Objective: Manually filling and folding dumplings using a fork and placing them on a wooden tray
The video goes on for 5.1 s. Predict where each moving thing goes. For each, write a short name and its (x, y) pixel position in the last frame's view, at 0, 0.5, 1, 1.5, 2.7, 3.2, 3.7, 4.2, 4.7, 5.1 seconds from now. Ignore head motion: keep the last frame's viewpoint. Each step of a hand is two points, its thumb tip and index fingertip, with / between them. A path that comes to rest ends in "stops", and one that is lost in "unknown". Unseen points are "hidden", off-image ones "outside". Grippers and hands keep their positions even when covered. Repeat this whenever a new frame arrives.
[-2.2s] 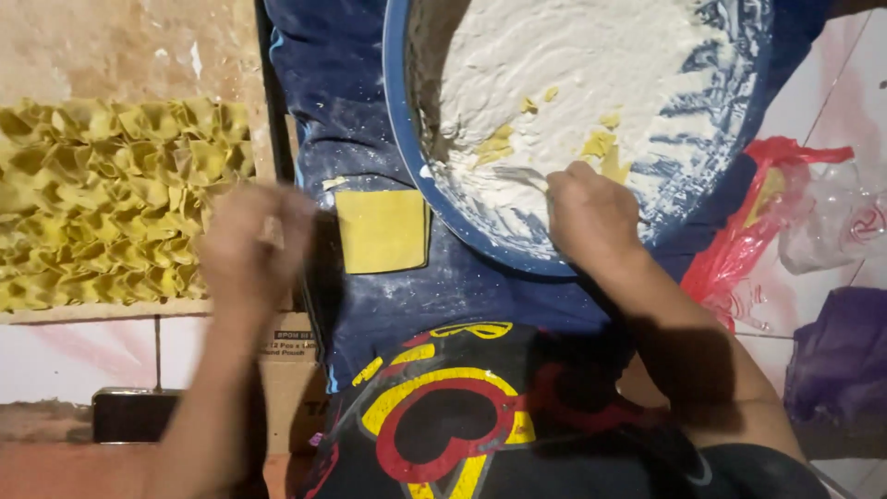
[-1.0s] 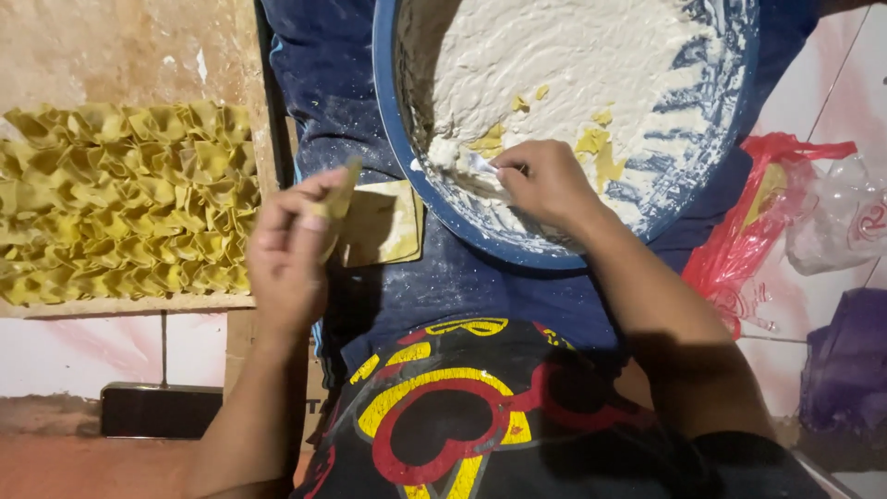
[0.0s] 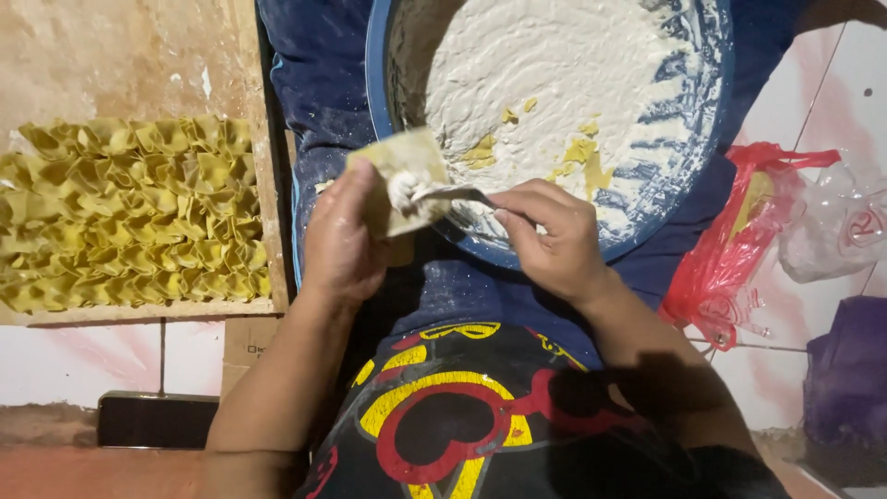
metal fork: (468, 194) (518, 163) (461, 224) (497, 219) (496, 206) (482, 148) (483, 146) (512, 182) (491, 177) (491, 207)
yellow dumpling wrapper: (402, 184) (406, 208) (439, 210) (438, 223) (463, 202) (281, 161) (1, 134) hidden hidden hidden
flour-dusted yellow dumpling wrapper: (392, 249) (392, 249) (392, 249) (392, 249) (392, 249) (392, 249) (392, 249) (392, 249) (371, 220) (368, 219)
left hand: (353, 170)/(383, 167) (365, 168)/(385, 222) (420, 179)/(445, 217) (432, 219)/(453, 200) (453, 217)/(459, 188) (295, 182)/(274, 172) outside (187, 154)/(192, 185) (413, 251)/(406, 254) (404, 243)/(400, 244)
right hand: (494, 206)/(487, 200) (556, 173)/(542, 172) (468, 215)/(462, 212) (468, 214)/(471, 212) (467, 210)/(470, 202) (482, 174)/(474, 168) (479, 172)/(471, 156) (526, 194)/(523, 187) (503, 190)/(502, 190) (499, 208)/(497, 217)

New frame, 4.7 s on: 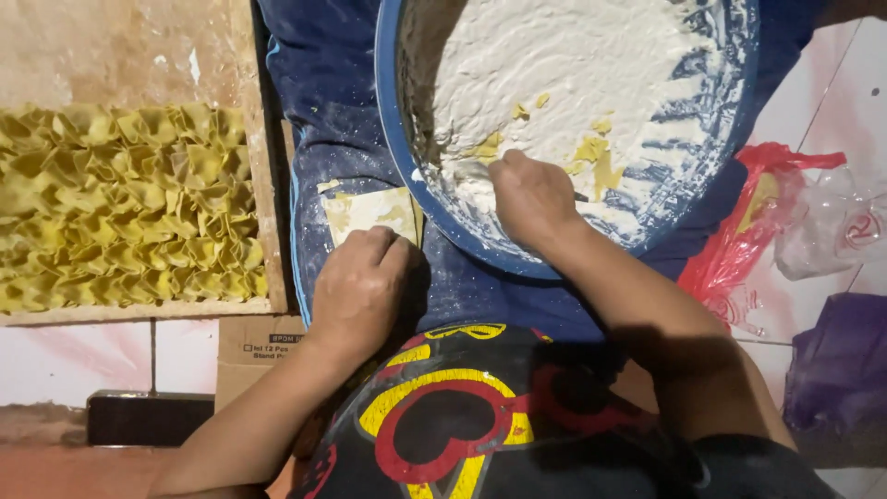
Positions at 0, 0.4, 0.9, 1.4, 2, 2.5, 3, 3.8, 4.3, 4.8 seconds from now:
metal fork: (491, 169) (490, 200) (479, 189) (462, 187) (466, 179) (465, 184) (473, 186) (473, 181) (468, 204) (477, 187)
flour-dusted yellow dumpling wrapper: (371, 218) (368, 216) (357, 210) (398, 184) (407, 172) (361, 210) (407, 191) (320, 197) (427, 181) (402, 171)
yellow dumpling wrapper: hidden hidden hidden (410, 189) (431, 182) (417, 196) (418, 197) (419, 198) (427, 224) (427, 224)
left hand: (414, 248)/(406, 251) (404, 240)/(400, 241) (387, 238)/(377, 234) (396, 206)/(399, 216) (444, 215)/(423, 203) (329, 196)/(334, 208) (377, 188)/(357, 149) (260, 200)/(268, 194) (374, 160)/(409, 156) (334, 155)/(375, 150)
right hand: (503, 183)/(502, 183) (499, 201)/(496, 210) (494, 193)/(488, 201) (467, 203)/(466, 182) (439, 211)/(458, 175) (448, 208)/(458, 178) (453, 208)/(460, 188) (460, 208)/(461, 193) (489, 210)/(461, 203) (512, 211)/(498, 198)

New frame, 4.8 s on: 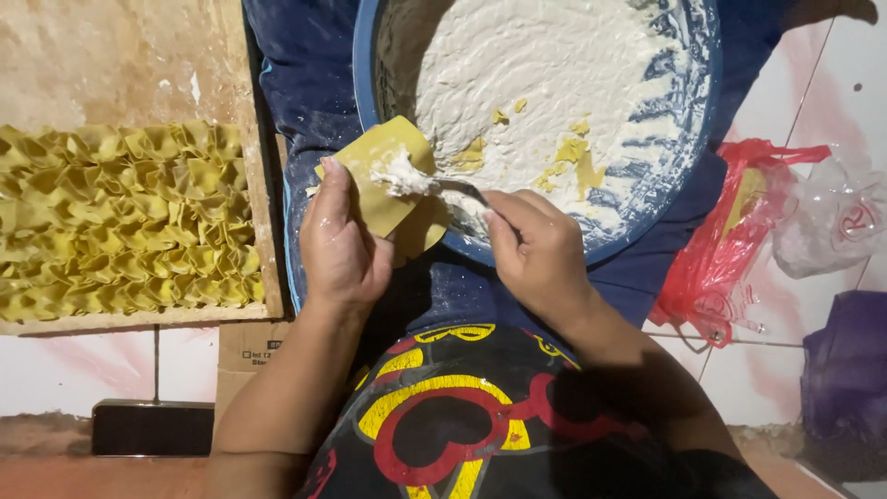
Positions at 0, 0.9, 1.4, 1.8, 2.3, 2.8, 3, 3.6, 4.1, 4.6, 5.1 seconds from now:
metal fork: (457, 189) (499, 161) (475, 156) (486, 163) (498, 145) (466, 228) (462, 235) (466, 229) (478, 168) (441, 189) (465, 152)
flour-dusted yellow dumpling wrapper: (384, 175) (322, 153) (347, 175) (357, 181) (413, 215) (425, 217) (414, 236) (434, 200) (444, 196) (414, 203) outside
left hand: (322, 162)/(360, 157) (248, 151)/(286, 120) (279, 175)/(312, 158) (299, 161)/(371, 144) (353, 155)/(394, 187) (409, 182)/(446, 225) (401, 168)/(449, 169) (434, 213)/(436, 185) (443, 208)/(438, 184) (415, 220)/(410, 199) outside
right hand: (491, 210)/(478, 198) (529, 177)/(515, 166) (492, 163)/(487, 169) (506, 173)/(493, 162) (524, 154)/(514, 144) (439, 217)/(443, 209) (438, 218)/(435, 208) (440, 209)/(432, 209) (455, 207)/(460, 196) (426, 199)/(421, 197) (465, 177)/(455, 159)

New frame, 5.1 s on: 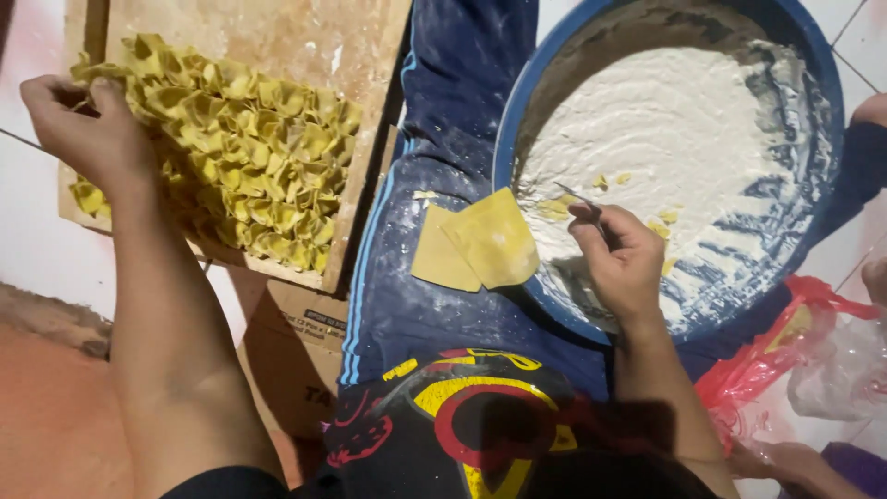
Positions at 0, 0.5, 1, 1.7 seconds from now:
yellow dumpling wrapper: (492, 238) (492, 238) (527, 237) (531, 248)
left hand: (91, 85)/(75, 88) (102, 94)/(112, 99) (507, 251)/(507, 238) (476, 234)/(481, 230)
right hand: (580, 229)/(575, 210) (583, 225)/(577, 208) (601, 233)/(600, 230) (590, 232)/(583, 219)

